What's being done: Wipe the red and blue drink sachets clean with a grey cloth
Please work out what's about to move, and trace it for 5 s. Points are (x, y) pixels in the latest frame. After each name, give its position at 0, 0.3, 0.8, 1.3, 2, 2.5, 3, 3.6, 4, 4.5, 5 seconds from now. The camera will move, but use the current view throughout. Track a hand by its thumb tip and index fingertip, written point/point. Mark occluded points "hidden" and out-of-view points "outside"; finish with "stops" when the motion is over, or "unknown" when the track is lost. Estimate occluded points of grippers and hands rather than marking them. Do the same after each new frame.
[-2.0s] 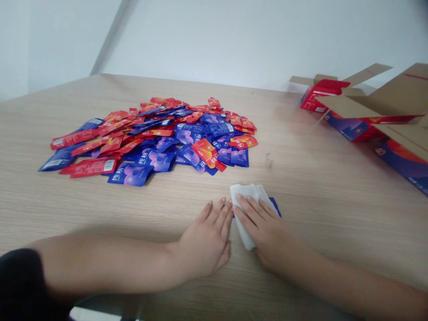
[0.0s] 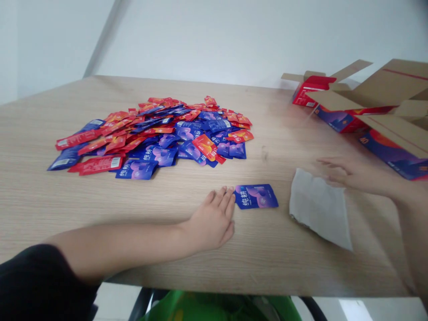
grey cloth: (320, 207) (314, 206) (330, 195) (257, 184) (279, 185) (272, 184) (306, 181) (292, 220) (289, 215) (287, 217) (291, 220)
blue drink sachet: (255, 196) (256, 196) (257, 197) (253, 194) (246, 190) (244, 190) (255, 189) (251, 188) (252, 186) (248, 187) (248, 187)
left hand: (234, 224)/(235, 198) (233, 224)/(241, 197) (234, 224)/(236, 201) (235, 222)/(235, 198) (235, 219)/(235, 192) (235, 219)/(234, 190) (235, 220)/(234, 192) (235, 219)/(235, 191) (240, 227)/(252, 207) (249, 237)/(261, 218) (251, 233)/(264, 220)
right hand: (315, 163)/(313, 162) (303, 197)/(310, 179) (327, 202)/(321, 185) (239, 202)/(235, 184) (257, 194)/(259, 178) (252, 200)/(250, 177) (315, 182)/(303, 171) (321, 213)/(315, 203) (278, 223)/(277, 213) (287, 228)/(282, 236) (329, 240)/(309, 224)

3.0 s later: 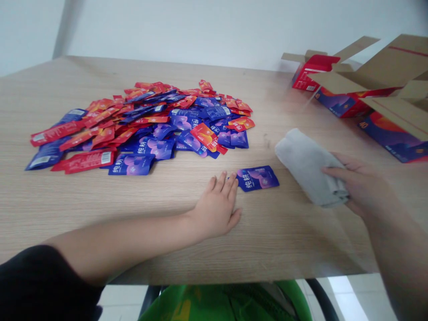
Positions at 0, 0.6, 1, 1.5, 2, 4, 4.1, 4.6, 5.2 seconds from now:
grey cloth: (311, 168) (296, 206) (292, 201) (292, 204) (295, 206) (293, 223) (292, 225) (335, 232) (300, 238)
left hand: (240, 210)/(237, 182) (239, 209)/(237, 182) (246, 217)/(257, 196) (255, 226)/(266, 207) (258, 222)/(270, 209) (278, 217)/(291, 195) (277, 217)/(291, 195) (278, 213)/(292, 200) (280, 212)/(294, 198)
right hand: (321, 168)/(308, 158) (325, 198)/(318, 188) (283, 211)/(281, 200) (294, 215)/(287, 222) (331, 222)/(312, 208) (292, 191)/(283, 187) (286, 186)/(285, 187) unknown

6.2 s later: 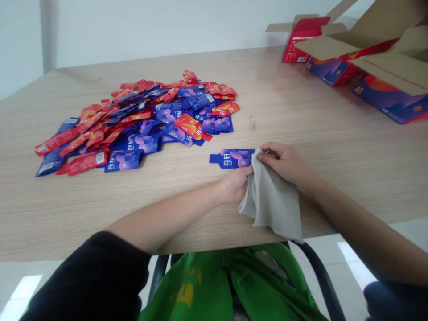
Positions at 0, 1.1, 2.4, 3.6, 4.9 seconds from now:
grey cloth: (272, 196) (267, 191) (267, 181) (307, 175) (253, 155)
blue drink sachet: (235, 158) (235, 158) (235, 158) (243, 160) (230, 165)
left hand: (261, 170)/(271, 168) (258, 166)/(272, 173) (258, 162)/(268, 162) (241, 162)/(251, 151) (222, 191)/(224, 168)
right hand: (256, 157)/(254, 155) (290, 174)/(287, 163) (278, 200)/(270, 202) (306, 158)/(305, 149) (243, 170)/(231, 154)

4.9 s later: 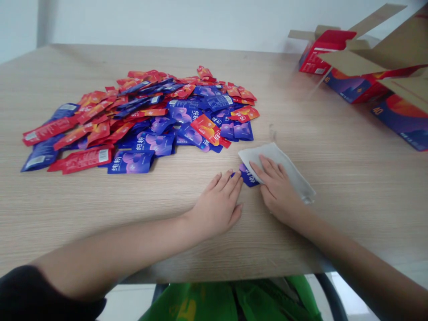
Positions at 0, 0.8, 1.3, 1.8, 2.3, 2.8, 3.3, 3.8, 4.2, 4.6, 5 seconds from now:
grey cloth: (278, 169) (286, 169) (262, 164) (257, 165) (274, 164) (289, 156) (284, 155) (288, 157) (287, 157) (294, 157) (269, 165)
blue drink sachet: (249, 176) (251, 172) (249, 171) (246, 171) (244, 171) (254, 167) (256, 164) (263, 173) (262, 175) (262, 171) (249, 184)
left hand: (242, 206)/(244, 180) (244, 206)/(242, 177) (242, 204)/(236, 176) (242, 203)/(236, 177) (241, 203)/(238, 175) (241, 199)/(238, 175) (253, 177)/(243, 156) (251, 187)/(252, 169) (244, 201)/(247, 180) stops
right hand: (265, 183)/(251, 165) (268, 180)/(260, 161) (246, 182)/(236, 162) (245, 186)/(232, 165) (256, 183)/(247, 162) (277, 168)/(265, 153) (283, 161)/(271, 152) (286, 161)/(273, 150) (284, 161)/(275, 152) (303, 154)/(293, 135) (256, 184)/(242, 171)

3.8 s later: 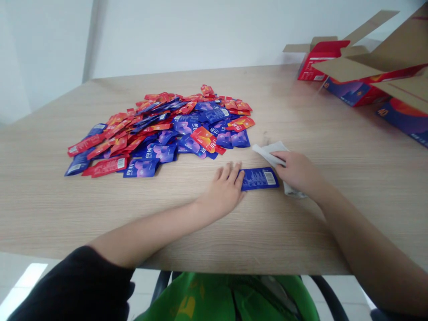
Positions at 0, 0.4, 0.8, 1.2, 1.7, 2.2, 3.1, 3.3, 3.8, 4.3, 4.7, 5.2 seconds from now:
grey cloth: (280, 162) (279, 162) (282, 162) (259, 170) (281, 177) (264, 184) (280, 173) (272, 173) (261, 174) (270, 174) (263, 176) (281, 178)
blue drink sachet: (259, 178) (256, 179) (254, 174) (242, 187) (245, 180) (244, 180) (243, 179) (240, 179) (236, 185) (238, 179) (235, 182) (243, 178)
left hand: (243, 190)/(244, 173) (235, 203)/(239, 184) (236, 203)/(242, 185) (237, 203)/(239, 184) (237, 203)/(239, 185) (237, 203)/(239, 186) (232, 205)/(236, 187) (232, 205)/(235, 187) (233, 204)/(235, 188) (234, 204)/(235, 187) (234, 204)/(234, 190) (235, 205)/(237, 185)
right hand: (277, 165)/(266, 156) (276, 166)/(269, 158) (289, 159)/(280, 141) (247, 187)/(236, 176) (264, 192)/(256, 174) (242, 202)/(237, 179) (251, 178)/(255, 160) (243, 184)/(247, 164) (239, 189)/(236, 170) (242, 183)/(244, 166) (238, 189)/(238, 170) (250, 181)/(256, 163)

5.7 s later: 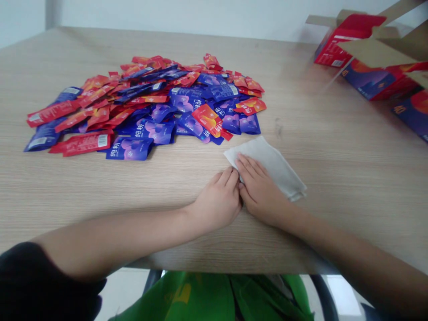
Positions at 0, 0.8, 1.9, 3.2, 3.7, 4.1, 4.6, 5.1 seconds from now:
grey cloth: (267, 167) (278, 168) (310, 171) (267, 174) (271, 174) (285, 175) (277, 169) (281, 169)
blue drink sachet: (250, 168) (245, 168) (270, 171) hidden hidden hidden hidden hidden
left hand: (241, 196)/(238, 183) (244, 198)/(242, 178) (242, 200)/(247, 178) (260, 184)/(260, 171) (247, 168)/(246, 168) (235, 172)/(224, 176) (250, 158)/(246, 146) (243, 155)/(237, 166)
right hand: (242, 184)/(236, 163) (250, 175)/(252, 154) (306, 158)/(299, 157) (284, 159)/(281, 154) (287, 164)/(296, 167) (313, 173)/(343, 180) (290, 159)/(284, 147) unknown

